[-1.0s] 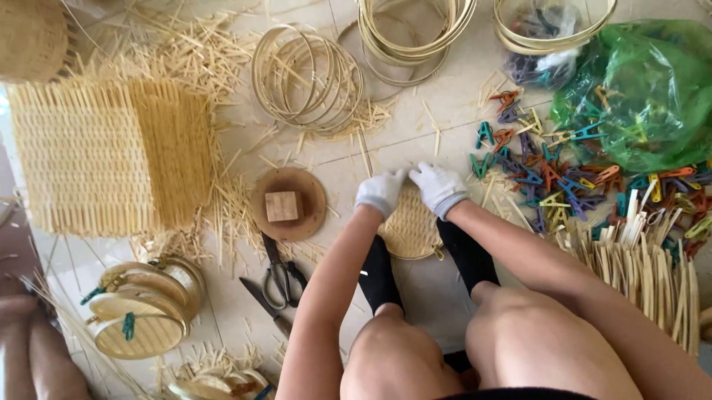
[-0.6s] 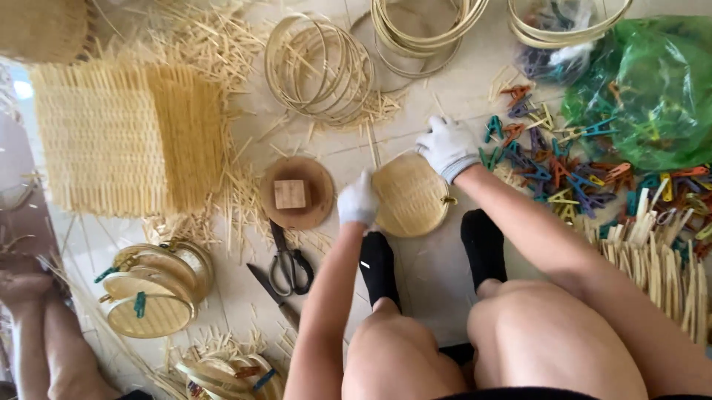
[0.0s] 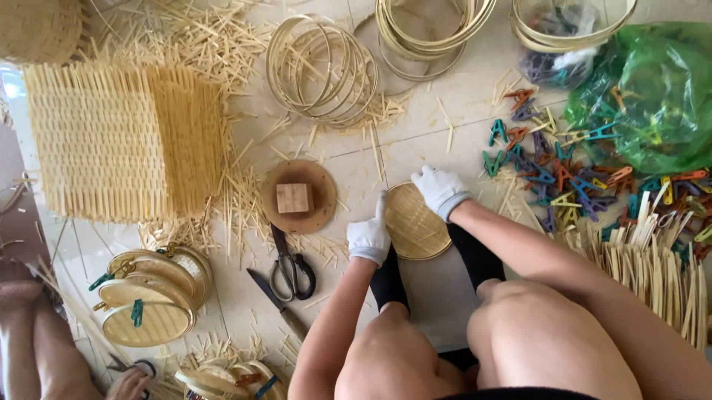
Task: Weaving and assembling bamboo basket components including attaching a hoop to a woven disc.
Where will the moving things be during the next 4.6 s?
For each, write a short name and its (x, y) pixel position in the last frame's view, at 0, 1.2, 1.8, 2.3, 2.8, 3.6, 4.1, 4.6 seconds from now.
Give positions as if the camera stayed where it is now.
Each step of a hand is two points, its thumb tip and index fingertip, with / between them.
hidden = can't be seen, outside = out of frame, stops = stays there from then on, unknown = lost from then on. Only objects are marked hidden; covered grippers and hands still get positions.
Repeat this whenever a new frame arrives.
round woven bamboo disc with hoop rim: (416, 221) (415, 230) (417, 232) (415, 229) (415, 230) (415, 234) (439, 220) (437, 147)
left hand: (376, 226)/(381, 189) (380, 215)/(375, 210) (387, 209)/(382, 211) (380, 208)/(380, 210) (380, 205)/(380, 206) (386, 224)/(386, 210) (390, 238)/(376, 216) (388, 192)/(386, 183)
right hand: (424, 184)/(418, 179) (400, 191)/(403, 189) (408, 195)/(405, 192) (411, 190)/(415, 189) (407, 200)/(411, 186) (411, 211)/(401, 199) (467, 168)/(456, 153) unknown

